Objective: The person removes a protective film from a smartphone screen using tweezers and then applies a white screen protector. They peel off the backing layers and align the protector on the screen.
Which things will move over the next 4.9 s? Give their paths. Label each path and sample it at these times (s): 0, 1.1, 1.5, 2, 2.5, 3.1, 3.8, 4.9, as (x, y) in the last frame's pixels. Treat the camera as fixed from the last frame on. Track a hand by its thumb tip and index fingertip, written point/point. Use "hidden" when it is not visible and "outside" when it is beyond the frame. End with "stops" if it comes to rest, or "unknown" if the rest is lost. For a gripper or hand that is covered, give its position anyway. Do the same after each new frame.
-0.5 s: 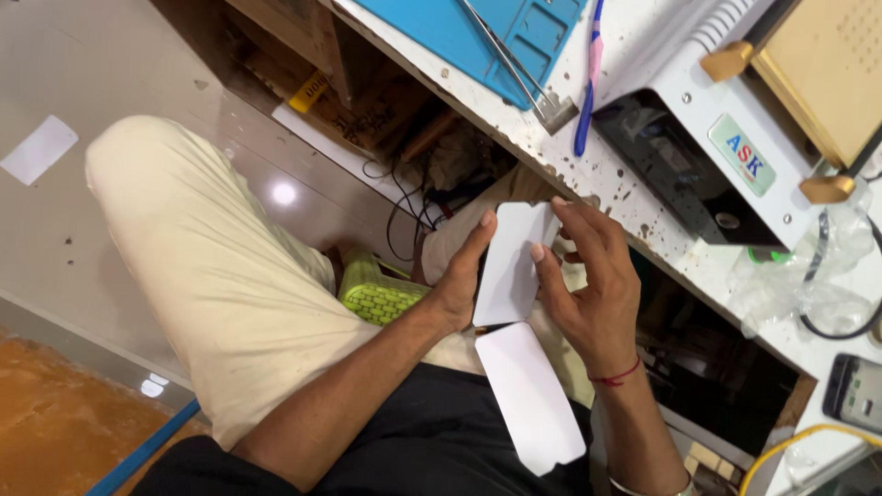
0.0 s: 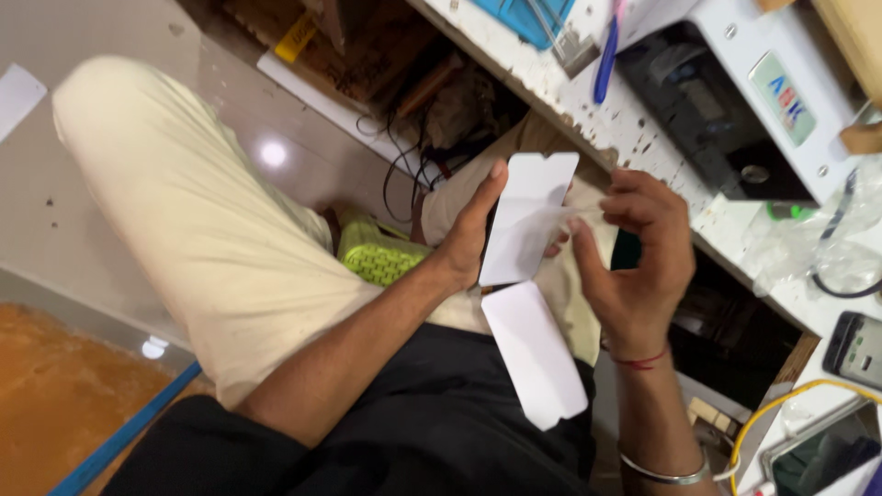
smartphone screen panel, black front and white back: (524, 218) (517, 201) (512, 199) (515, 204) (515, 223) (553, 216) (553, 236) (561, 258)
white phone-shaped backing sheet: (533, 354) (530, 343) (530, 341) (530, 352) (532, 364) (538, 333) (543, 326) (553, 333)
translucent protective film: (535, 234) (522, 340) (526, 336) hidden hidden hidden hidden hidden
left hand: (495, 163)/(559, 175) (471, 155)/(549, 164) (465, 154)/(548, 155) (466, 161)/(549, 169) (479, 173)/(556, 182) (539, 242)/(564, 188) (561, 280)/(575, 206) (569, 309)/(582, 212)
right hand: (575, 222)/(610, 203) (491, 338)/(548, 262) (493, 350)/(551, 269) (521, 287)/(581, 219) (531, 209)/(567, 145) (581, 214)/(600, 166) (594, 239)/(615, 188) (579, 285)/(638, 207)

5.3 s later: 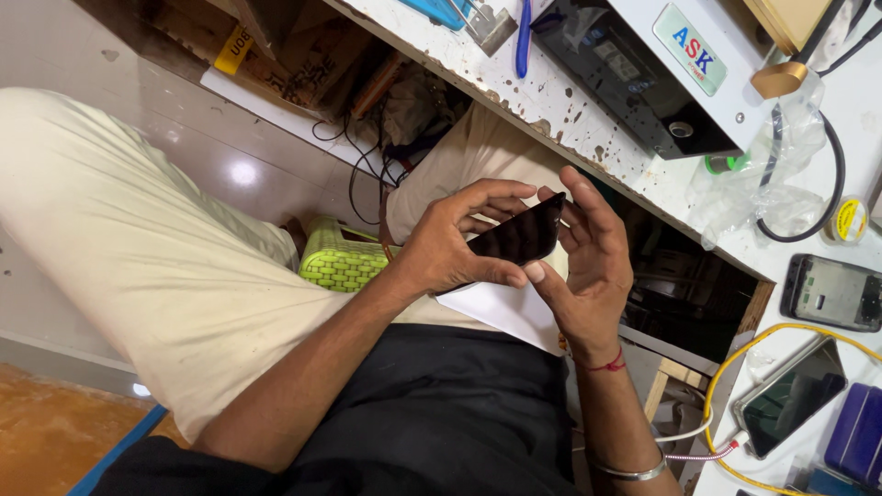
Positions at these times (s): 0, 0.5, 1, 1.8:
smartphone screen panel, black front and white back: (513, 238) (514, 236) (514, 237) (515, 219)
left hand: (521, 287)/(529, 193) (524, 283)/(528, 191) (528, 274)/(528, 193) (512, 250)/(516, 182)
right hand: (525, 265)/(580, 186) (532, 259)/(585, 192) (535, 255)/(592, 197) (531, 244)/(564, 202)

